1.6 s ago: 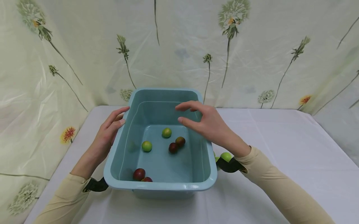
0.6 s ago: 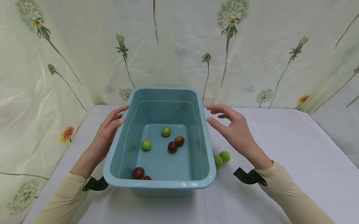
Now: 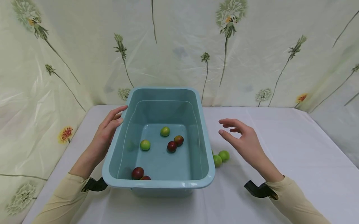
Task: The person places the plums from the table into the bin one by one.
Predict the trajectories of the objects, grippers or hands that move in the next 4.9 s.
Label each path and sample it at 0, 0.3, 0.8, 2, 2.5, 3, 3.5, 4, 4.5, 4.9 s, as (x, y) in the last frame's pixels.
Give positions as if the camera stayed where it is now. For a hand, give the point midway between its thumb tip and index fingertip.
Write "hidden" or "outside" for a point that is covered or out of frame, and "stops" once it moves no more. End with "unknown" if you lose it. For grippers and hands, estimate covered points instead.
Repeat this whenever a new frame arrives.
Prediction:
green plum: (224, 156) (224, 156) (224, 156) (224, 156) (225, 154) (227, 150) (228, 147) (225, 141) (219, 133) (217, 125)
right hand: (225, 126) (229, 132) (232, 142) (229, 154) (230, 152) (231, 148) (231, 145) (230, 139) (224, 132) (222, 124)

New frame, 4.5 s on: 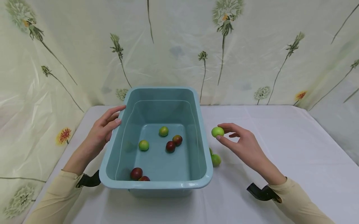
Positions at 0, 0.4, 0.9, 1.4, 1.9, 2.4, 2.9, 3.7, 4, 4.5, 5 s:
green plum: (218, 133) (215, 124) (215, 113) (207, 103) (193, 100) (170, 115) (165, 130) (165, 134) (167, 159) stops
right hand: (223, 131) (220, 123) (221, 112) (214, 104) (200, 101) (177, 116) (172, 131) (172, 133) (172, 132) (173, 127) (183, 120)

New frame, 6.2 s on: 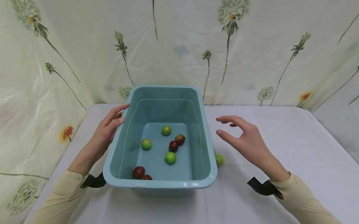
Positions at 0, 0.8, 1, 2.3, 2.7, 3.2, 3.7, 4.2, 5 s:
green plum: (219, 160) (219, 160) (219, 160) (220, 159) (221, 156) (222, 153) (222, 150) (223, 149) (222, 140)
right hand: (223, 125) (226, 144) (225, 147) (224, 157) (224, 155) (225, 151) (226, 148) (226, 147) (226, 138)

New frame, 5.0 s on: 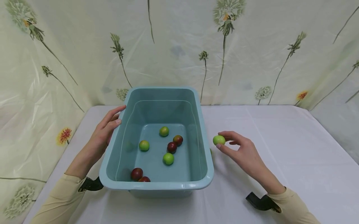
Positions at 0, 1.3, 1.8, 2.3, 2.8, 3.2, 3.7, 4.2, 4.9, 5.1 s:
green plum: (219, 141) (218, 122) (216, 112) (206, 108) (191, 105) (181, 107) (170, 113) (166, 122) (145, 157) (145, 157)
right hand: (224, 138) (223, 121) (223, 112) (213, 107) (200, 106) (189, 107) (178, 114) (174, 122) stops

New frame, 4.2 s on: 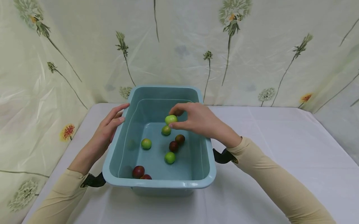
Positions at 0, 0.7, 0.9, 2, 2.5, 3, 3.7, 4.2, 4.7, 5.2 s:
green plum: (171, 121) (152, 155) stops
right hand: (177, 122) (177, 121) (177, 121) (188, 111) (206, 111) (217, 117) (221, 133) (219, 141) (214, 150) (214, 151)

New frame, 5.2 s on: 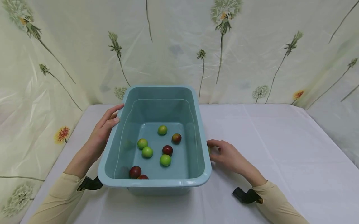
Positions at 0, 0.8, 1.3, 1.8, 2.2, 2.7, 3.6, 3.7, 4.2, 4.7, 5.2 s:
green plum: (209, 149) (210, 144) (212, 139) (215, 133) (216, 128) (217, 116) (200, 103) (197, 103) (179, 103) (169, 113) (169, 120)
right hand: (210, 149) (214, 143) (216, 138) (219, 132) (220, 126) (221, 116) (206, 104) (203, 104) (185, 105) (175, 114) (175, 122)

